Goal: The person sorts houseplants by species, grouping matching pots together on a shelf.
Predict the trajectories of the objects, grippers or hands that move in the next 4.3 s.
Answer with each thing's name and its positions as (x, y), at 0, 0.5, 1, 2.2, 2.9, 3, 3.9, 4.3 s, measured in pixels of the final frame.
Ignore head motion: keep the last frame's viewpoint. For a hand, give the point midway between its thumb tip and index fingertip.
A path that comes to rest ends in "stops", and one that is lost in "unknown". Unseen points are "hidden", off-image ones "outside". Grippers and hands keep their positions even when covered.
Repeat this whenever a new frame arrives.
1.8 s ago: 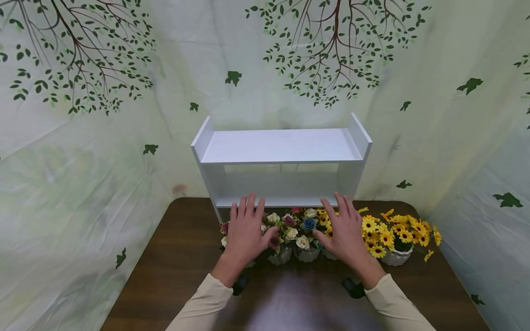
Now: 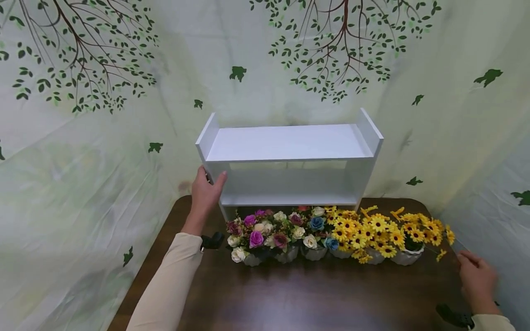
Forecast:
white pot of sparse yellow sunflowers: (416, 240) (416, 240) hidden (418, 239) (458, 222) (462, 218) (468, 112) (454, 81)
right hand: (449, 249) (424, 259) unknown

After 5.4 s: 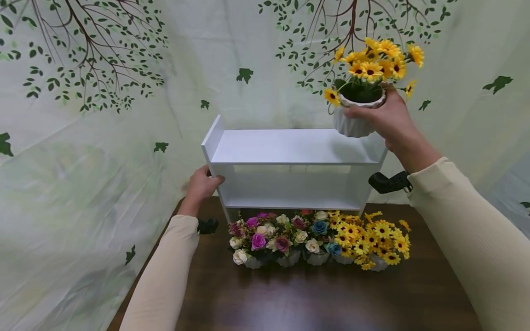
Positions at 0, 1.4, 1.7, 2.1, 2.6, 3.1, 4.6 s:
white pot of sparse yellow sunflowers: (364, 88) (247, 111) (244, 115) (239, 115) (236, 115) stops
right hand: (349, 93) (241, 119) (239, 122) (234, 123) (230, 122) (233, 123) (383, 245)

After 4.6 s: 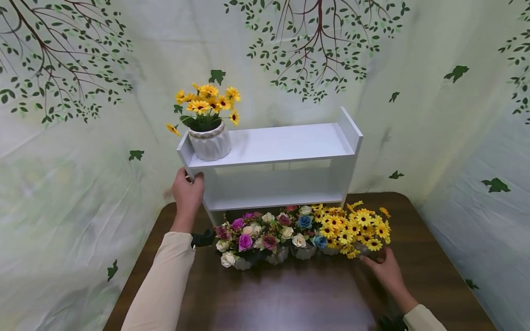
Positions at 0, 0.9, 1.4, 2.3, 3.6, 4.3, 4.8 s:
white pot of dense yellow sunflowers: (366, 235) hidden hidden (414, 215) hidden (329, 120) (298, 114)

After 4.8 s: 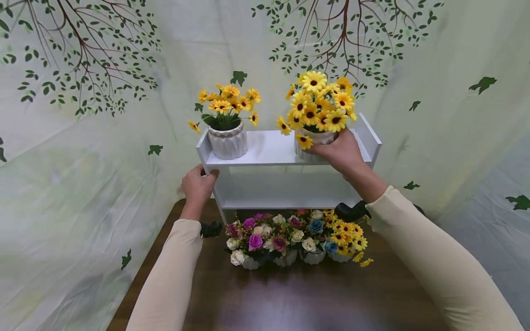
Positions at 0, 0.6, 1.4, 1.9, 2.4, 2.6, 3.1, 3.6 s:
white pot of dense yellow sunflowers: (318, 118) (286, 111) (284, 116) stops
right hand: (303, 131) (276, 125) (275, 129) (275, 130) (283, 132) (302, 145) (355, 215) (364, 244)

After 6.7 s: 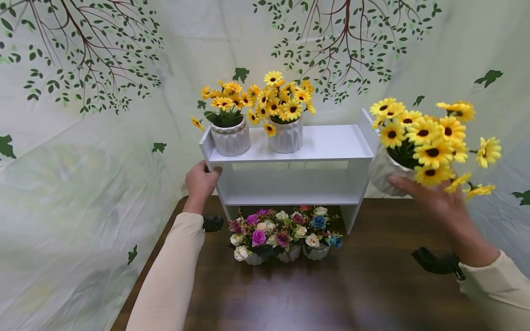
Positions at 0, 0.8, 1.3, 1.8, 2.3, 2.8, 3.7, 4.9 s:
white pot of yellow sunflowers: (414, 152) (374, 90) (347, 101) (345, 104) (344, 111) stops
right hand: (389, 153) (348, 100) (329, 108) (327, 113) (327, 119) (328, 123) (348, 186) (324, 244)

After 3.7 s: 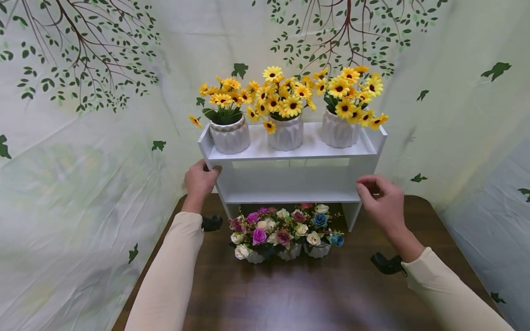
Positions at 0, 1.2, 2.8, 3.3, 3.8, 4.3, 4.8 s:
white pot of blue, cream and pink roses: (319, 231) (319, 231) (348, 233) (330, 216) (310, 196) (279, 183) (267, 177)
right hand: (350, 184) (326, 242) (337, 244) unknown

